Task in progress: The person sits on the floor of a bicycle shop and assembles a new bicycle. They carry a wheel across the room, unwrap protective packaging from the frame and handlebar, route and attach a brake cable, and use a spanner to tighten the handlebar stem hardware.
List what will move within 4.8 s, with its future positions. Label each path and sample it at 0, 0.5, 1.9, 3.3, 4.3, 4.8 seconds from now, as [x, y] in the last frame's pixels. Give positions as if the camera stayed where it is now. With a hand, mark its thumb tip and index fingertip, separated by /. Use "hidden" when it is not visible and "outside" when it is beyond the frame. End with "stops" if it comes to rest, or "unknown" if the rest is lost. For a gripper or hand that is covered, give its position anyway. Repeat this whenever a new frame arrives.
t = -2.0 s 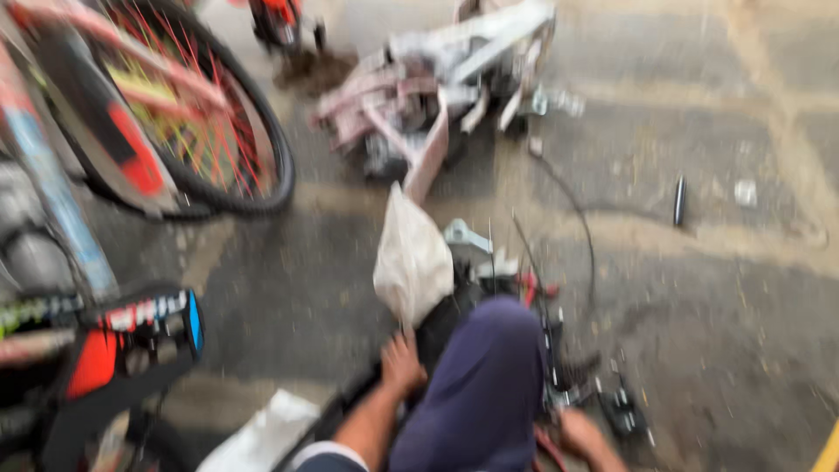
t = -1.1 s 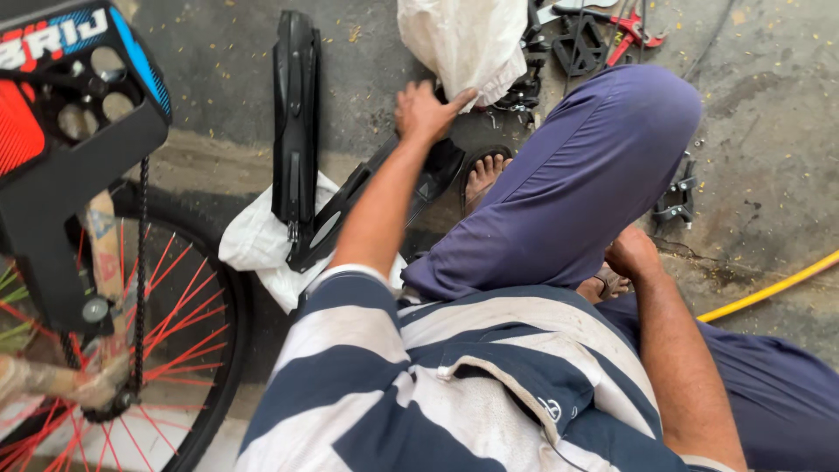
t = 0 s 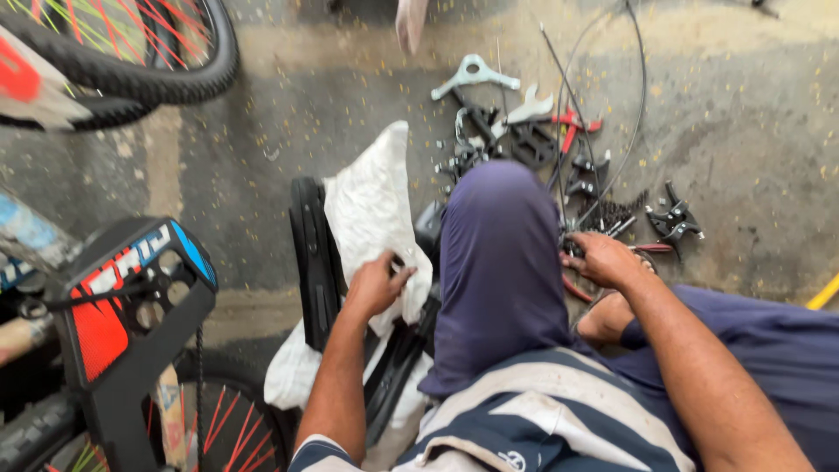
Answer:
white woven sack: [375, 223] [344, 207] stops
left hand: [420, 267]/[399, 264] [429, 85]/[385, 79] [423, 97]/[349, 85] [415, 100]/[350, 106] [424, 75]/[370, 74] [415, 88]/[368, 83]
right hand: [556, 259]/[560, 234] [524, 203]/[523, 180] [463, 26]/[470, 5] outside outside/[548, 8] outside

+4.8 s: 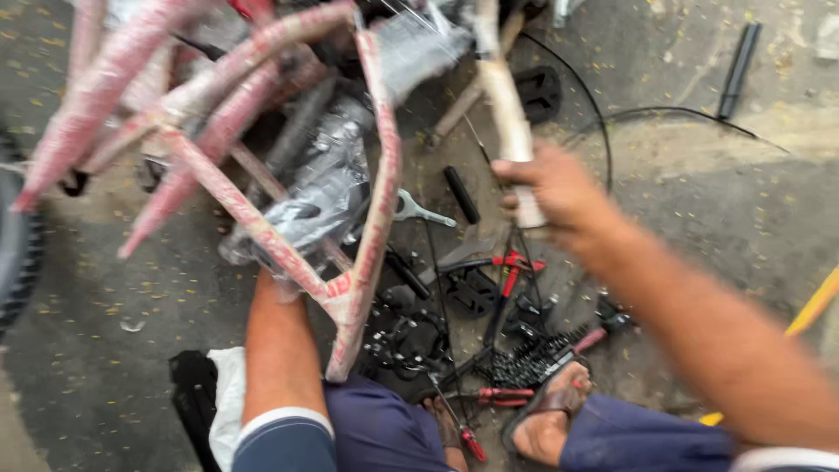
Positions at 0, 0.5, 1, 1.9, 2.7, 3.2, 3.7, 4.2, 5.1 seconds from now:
handlebar wrapped in pale paper: [488, 33] [544, 51] [613, 58] [577, 307] stops
handlebar wrapped in brown paper: [465, 98] [465, 98] [465, 98] [570, 77] [813, 385] outside outside outside [633, 421]
left hand: [322, 204]/[256, 194] [315, 213]/[258, 203] [310, 219]/[265, 210] [302, 221]/[272, 214] [319, 270]/[304, 253] outside/[731, 451] outside/[693, 455] outside outside
right hand: [494, 162]/[502, 149] [608, 189]/[598, 163] [745, 164]/[777, 117] [542, 83]/[574, 76] [741, 453]/[777, 445] outside outside outside [635, 369]/[612, 373]

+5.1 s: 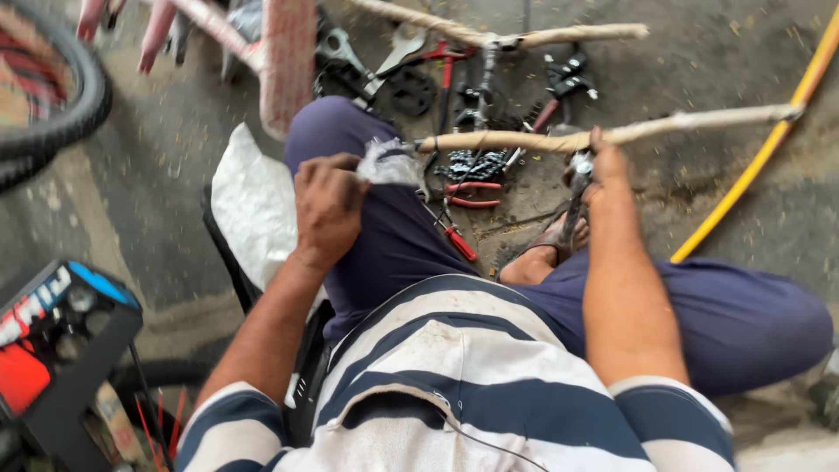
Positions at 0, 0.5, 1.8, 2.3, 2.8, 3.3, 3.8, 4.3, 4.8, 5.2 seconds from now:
white woven sack: [253, 210] [265, 215] [227, 208] [250, 202] [260, 222] [266, 255] stops
handlebar wrapped in brown paper: [579, 142] [539, 145] [547, 149] [547, 149] [547, 149] [544, 149] [559, 110] [540, 141] [527, 157] [539, 139]
left hand: [365, 181]/[357, 173] [276, 220]/[268, 205] [235, 216]/[189, 191] [300, 261]/[296, 250] [277, 266]/[267, 262] [166, 304]/[135, 308] [535, 135]/[563, 53] [520, 158]/[522, 139] [521, 177]/[501, 156] [541, 165]/[530, 102]
right hand: [595, 118]/[575, 133] [529, 129]/[535, 132] [318, 251]/[288, 231] [305, 258]/[283, 228] [418, 161]/[418, 153] [534, 168]/[548, 171] [573, 152]/[565, 151] [540, 189]/[569, 160] [553, 179]/[565, 163] [531, 173]/[566, 155]

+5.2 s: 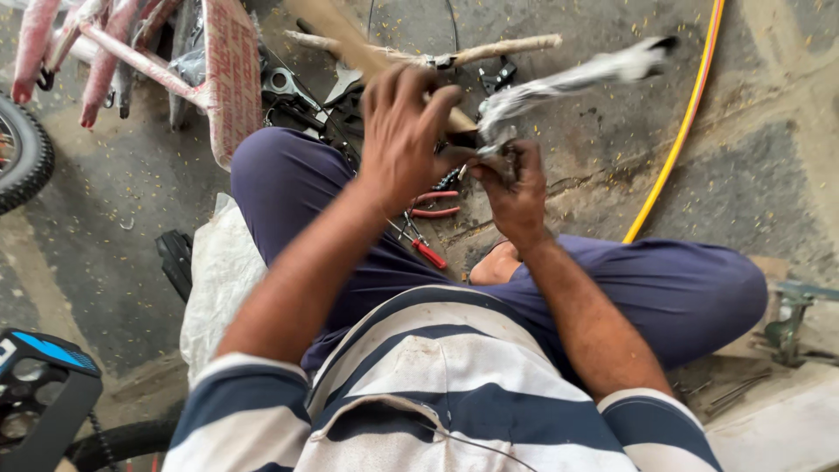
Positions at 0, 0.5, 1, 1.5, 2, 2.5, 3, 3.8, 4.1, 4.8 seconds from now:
handlebar wrapped in brown paper: [472, 131] [486, 119] [499, 129] [500, 130] [501, 129] [467, 120] [416, 133] [457, 149] [462, 155] [464, 131]
left hand: [477, 153]/[455, 97] [496, 113]/[491, 111] [498, 150]/[508, 119] [495, 146]/[506, 115] [499, 149]/[504, 111] [488, 104]/[492, 112] [430, 120]/[433, 129] [463, 144]/[460, 155] [472, 154]/[468, 162] [459, 135]/[461, 142]
right hand: [473, 167]/[501, 146] [480, 158]/[503, 143] [491, 158]/[514, 154] [487, 159]/[513, 158] [488, 160]/[520, 160] [465, 154]/[496, 125] [667, 201]/[687, 207] [541, 405]/[546, 409] [557, 393]/[569, 407] [579, 424]/[585, 440]

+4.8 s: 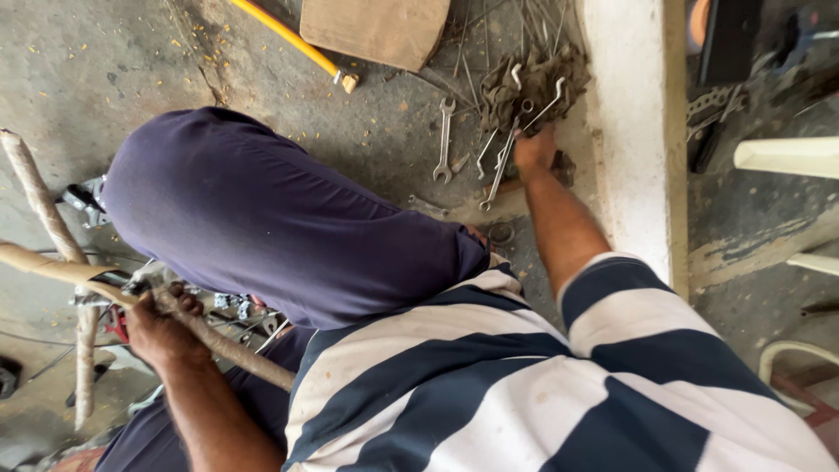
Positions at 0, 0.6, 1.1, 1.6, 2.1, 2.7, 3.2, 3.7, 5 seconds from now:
handlebar wrapped in brown paper: [131, 291] [117, 307] [108, 326] [73, 364] [70, 350] [79, 354] [75, 371] [76, 365] [91, 360]
silver ring spanner: [540, 111] [535, 122] [514, 47] [134, 271] [158, 307] [118, 244] [159, 265] [182, 310] [162, 296]
left hand: [135, 300]/[153, 282] [116, 317]/[128, 301] [168, 318]/[175, 319] [98, 364]/[40, 355] [112, 352]/[44, 349] [119, 358]/[51, 347] [114, 376]/[39, 367] [120, 369]/[35, 365] [130, 362]/[50, 363]
right hand: [518, 123]/[539, 116] [520, 125]/[523, 116] [491, 40]/[476, 37] [178, 298]/[159, 287] [153, 359]/[136, 325] [166, 265]/[138, 269] [127, 300]/[149, 272] [139, 361]/[143, 336] [165, 313]/[110, 293]

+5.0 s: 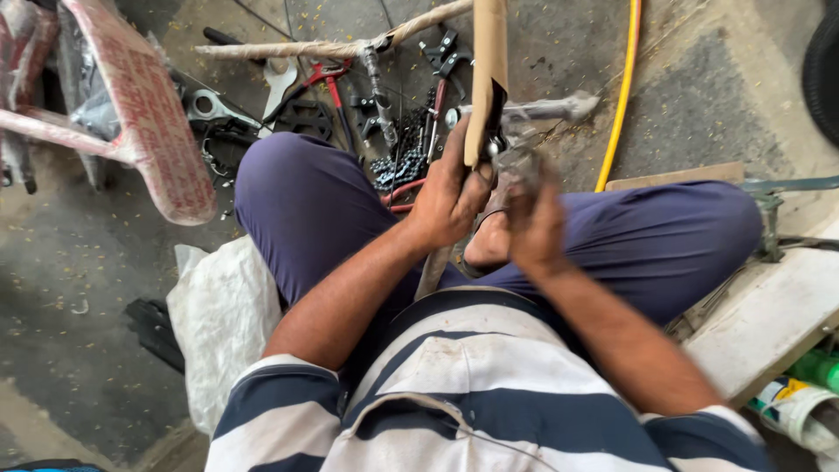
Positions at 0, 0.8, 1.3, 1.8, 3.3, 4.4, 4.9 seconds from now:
silver ring spanner: [527, 177] [548, 216] [556, 219] [520, 150] [643, 42] [530, 132] [624, 65]
left hand: [486, 169]/[477, 113] [472, 166]/[468, 108] [475, 164]/[470, 110] [475, 165]/[469, 110] [493, 178]/[478, 113] [497, 183]/[492, 123] [488, 181]/[476, 111]
right hand: [518, 183]/[541, 148] [520, 196]/[520, 156] [530, 197]/[513, 159] [504, 169]/[524, 141] [602, 92]/[596, 83] [560, 129]/[551, 125] [573, 104]/[584, 100]

